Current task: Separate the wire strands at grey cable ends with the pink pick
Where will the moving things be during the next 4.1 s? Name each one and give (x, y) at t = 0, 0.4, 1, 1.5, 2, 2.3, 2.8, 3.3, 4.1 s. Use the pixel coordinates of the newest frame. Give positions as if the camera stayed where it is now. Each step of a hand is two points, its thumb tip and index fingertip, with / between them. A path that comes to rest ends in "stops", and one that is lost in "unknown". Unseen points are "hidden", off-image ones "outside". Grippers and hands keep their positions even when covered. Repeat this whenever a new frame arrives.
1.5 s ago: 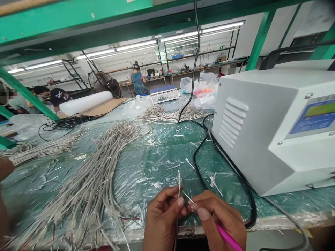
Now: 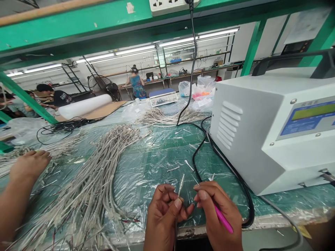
pink pick: (218, 213) (222, 226) stops
left hand: (184, 199)/(175, 190) (187, 200)/(176, 193) (187, 201)/(177, 197) (187, 202)/(177, 198) (188, 201)/(178, 199) stops
right hand: (202, 193)/(195, 194) (204, 203)/(195, 215) (204, 204)/(194, 216) (204, 200)/(193, 214) (205, 201)/(194, 214) (205, 200)/(194, 214) (205, 200)/(193, 212) (205, 202)/(194, 215) (205, 200)/(193, 211)

